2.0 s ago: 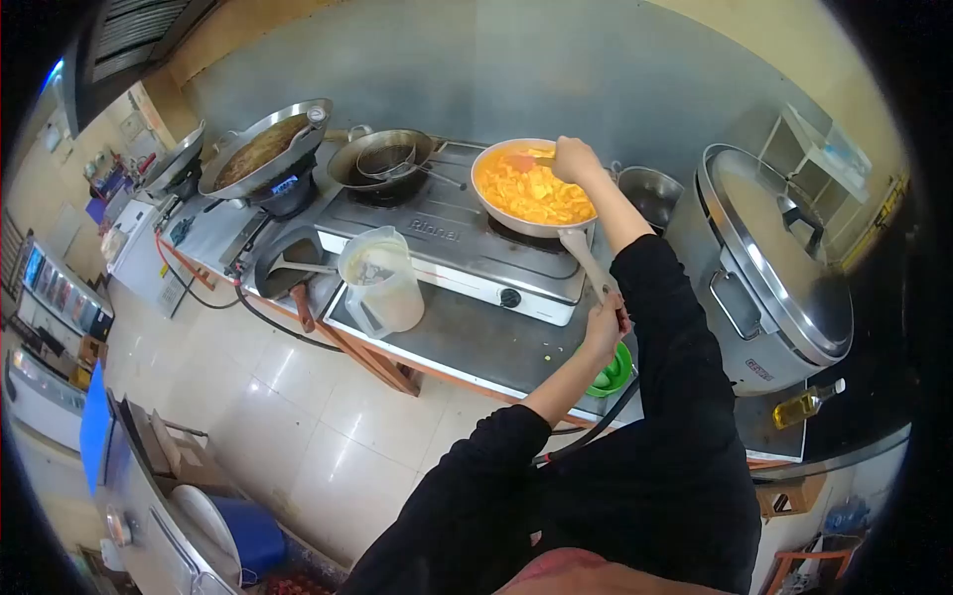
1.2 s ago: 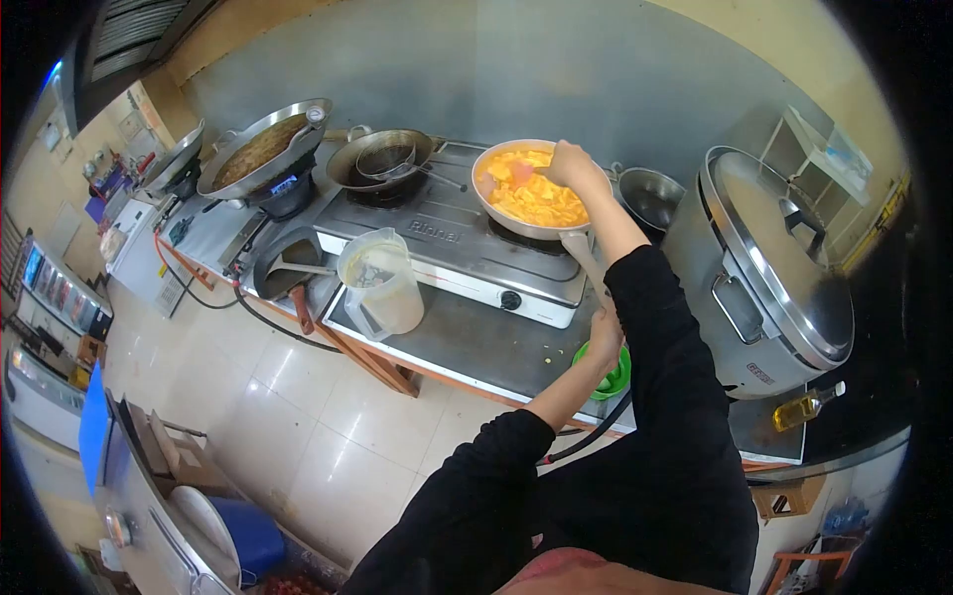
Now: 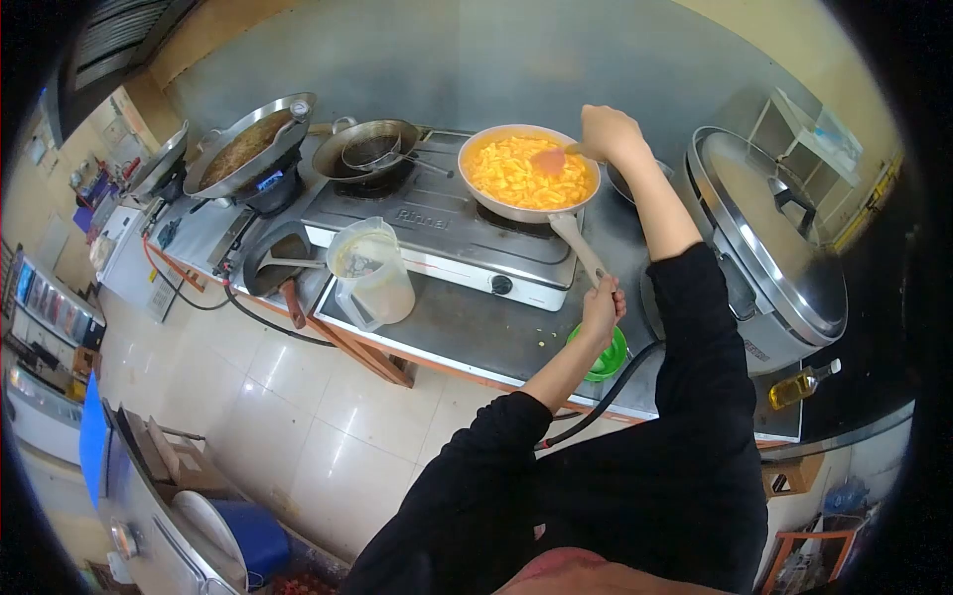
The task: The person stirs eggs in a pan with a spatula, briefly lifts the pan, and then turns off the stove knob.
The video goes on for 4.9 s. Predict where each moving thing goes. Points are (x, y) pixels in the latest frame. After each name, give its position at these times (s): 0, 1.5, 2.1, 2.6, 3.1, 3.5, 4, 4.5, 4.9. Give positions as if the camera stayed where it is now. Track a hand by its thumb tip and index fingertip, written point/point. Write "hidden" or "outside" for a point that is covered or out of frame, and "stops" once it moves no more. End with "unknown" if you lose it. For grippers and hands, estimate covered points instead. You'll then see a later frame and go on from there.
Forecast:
orange spatula with wooden handle: (560, 156) (570, 152) (564, 171) (536, 159) (580, 150) (526, 152) (527, 186) (541, 198) (548, 156)
right hand: (592, 147)/(590, 131) (583, 143)/(589, 131) (582, 169)/(605, 157) (540, 161)/(556, 149) (584, 149)/(605, 141) (539, 159)/(547, 152) (551, 190)/(548, 186) (557, 195)/(565, 177) (570, 156)/(586, 141)

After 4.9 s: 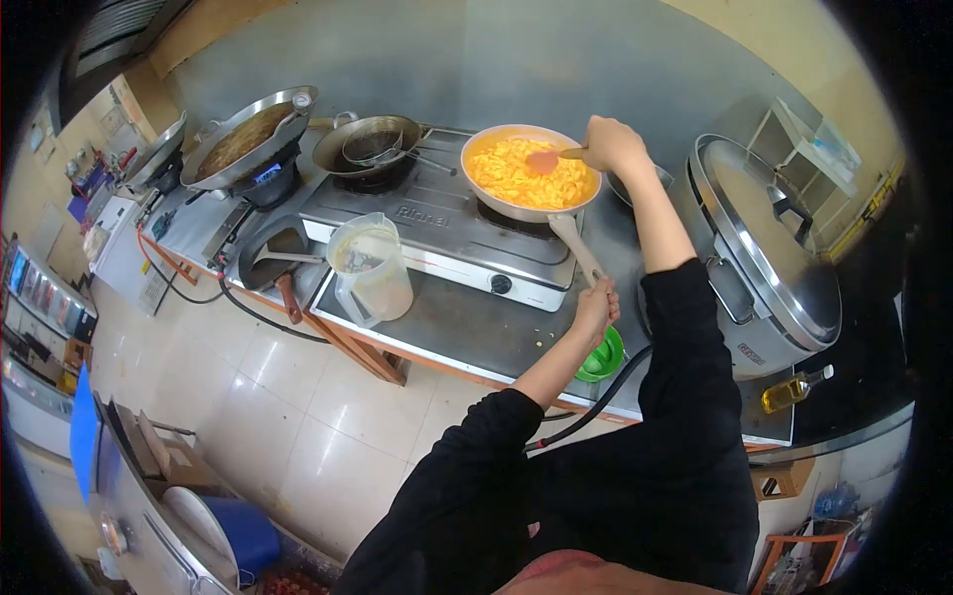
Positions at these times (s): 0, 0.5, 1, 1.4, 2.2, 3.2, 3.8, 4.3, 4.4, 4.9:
orange spatula with wooden handle: (555, 158) (521, 155) (540, 176) (540, 164) (543, 188) (543, 146) (529, 163) (532, 147) (517, 156) (541, 165)
right hand: (577, 158)/(593, 144) (541, 152)/(552, 145) (576, 168)/(576, 157) (565, 167)/(564, 158) (576, 179)/(582, 161) (569, 142)/(573, 128) (565, 156)/(565, 144) (547, 150)/(557, 145) (541, 159)/(546, 152) (557, 164)/(559, 158)

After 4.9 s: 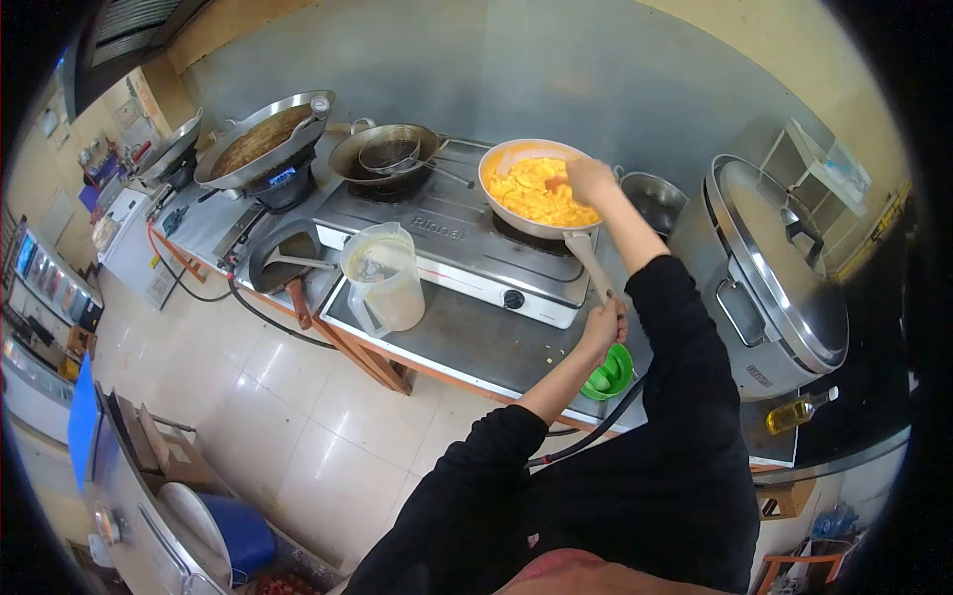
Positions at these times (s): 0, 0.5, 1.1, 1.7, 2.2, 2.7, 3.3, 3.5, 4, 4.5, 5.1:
orange spatula with wooden handle: (560, 181) (563, 197) (593, 175) (570, 180) (591, 206) (574, 178) (589, 195) (581, 176) (574, 211) (589, 190) (581, 176)
right hand: (576, 181)/(578, 175) (586, 198)/(586, 190) (606, 175)/(613, 165) (602, 178)/(607, 162) (625, 209)/(626, 186) (590, 178)/(594, 169) (601, 198)/(606, 184) (593, 176)/(597, 160) (590, 207)/(596, 193) (626, 188)/(624, 166) (588, 182)/(594, 165)

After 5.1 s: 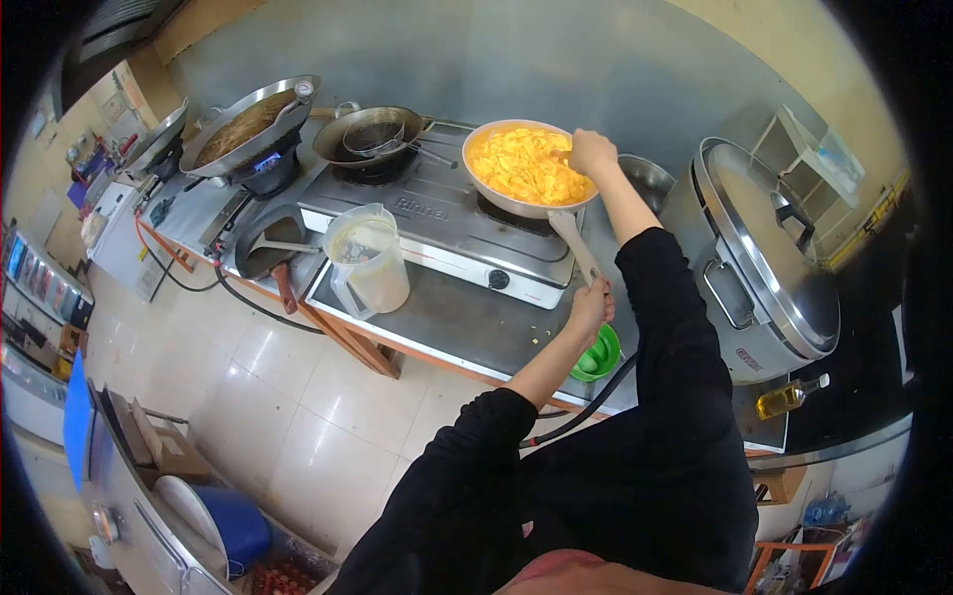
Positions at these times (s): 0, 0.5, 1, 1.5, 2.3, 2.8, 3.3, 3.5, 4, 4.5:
orange spatula with wooden handle: (566, 155) (541, 189) (564, 157) (524, 156) (538, 154) (529, 161) (568, 144) (535, 147) (530, 152) (537, 155)
right hand: (573, 161)/(579, 144) (558, 189)/(568, 173) (593, 149)/(594, 136) (532, 153)/(552, 142) (576, 156)/(571, 149) (560, 156)/(561, 147) (576, 150)/(593, 153) (553, 153)/(557, 143) (561, 154)/(558, 147) (551, 154)/(559, 145)

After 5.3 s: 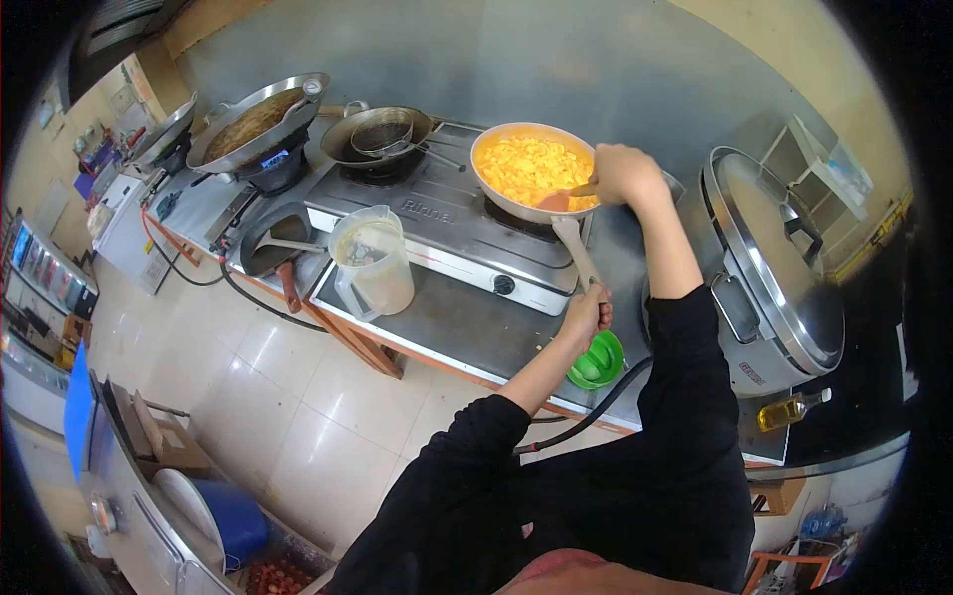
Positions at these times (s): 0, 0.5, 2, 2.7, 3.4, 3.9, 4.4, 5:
orange spatula with wooden handle: (567, 195) (564, 160) (522, 156) (511, 161) (543, 169) (530, 154) (547, 155) (545, 136)
left hand: (602, 284)/(608, 297) (600, 282)/(606, 296) (597, 279)/(600, 299) (595, 284)/(598, 297) (593, 279)/(596, 295) (589, 277)/(595, 294) (590, 277)/(594, 293) (575, 274)/(579, 296)
right hand: (601, 189)/(606, 172) (588, 159)/(593, 144) (540, 166)/(549, 154) (532, 171)/(538, 164) (578, 163)/(576, 150) (547, 150)/(562, 134) (577, 147)/(595, 141) (562, 148)/(570, 137)

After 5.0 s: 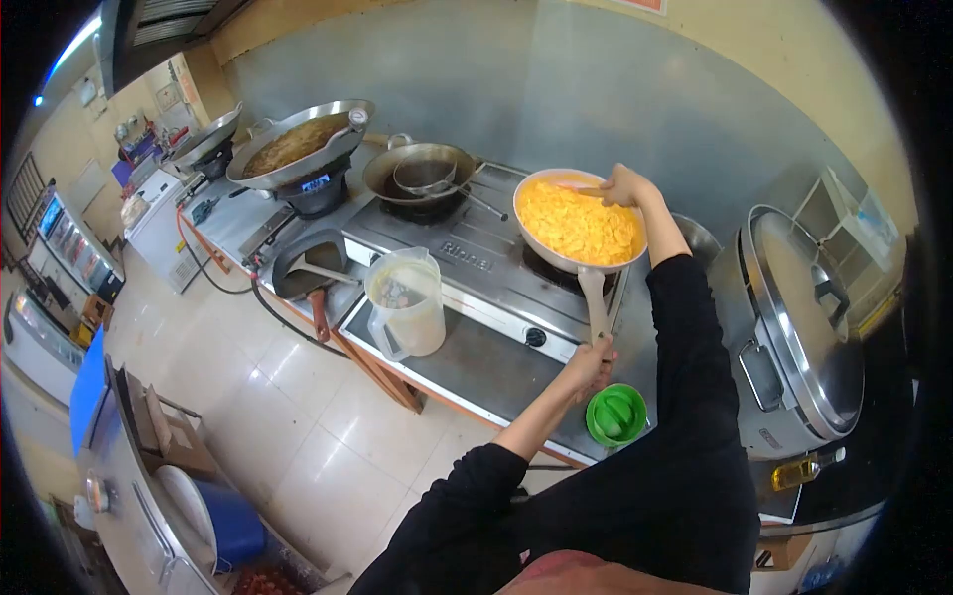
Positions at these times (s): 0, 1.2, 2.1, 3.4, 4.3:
orange spatula with wooden handle: (588, 190) (606, 215) (603, 235) (615, 257) (618, 221)
right hand: (605, 204)/(613, 192) (616, 223)/(628, 228) (633, 232)/(637, 215) (634, 253)/(639, 235) (638, 220)/(640, 205)

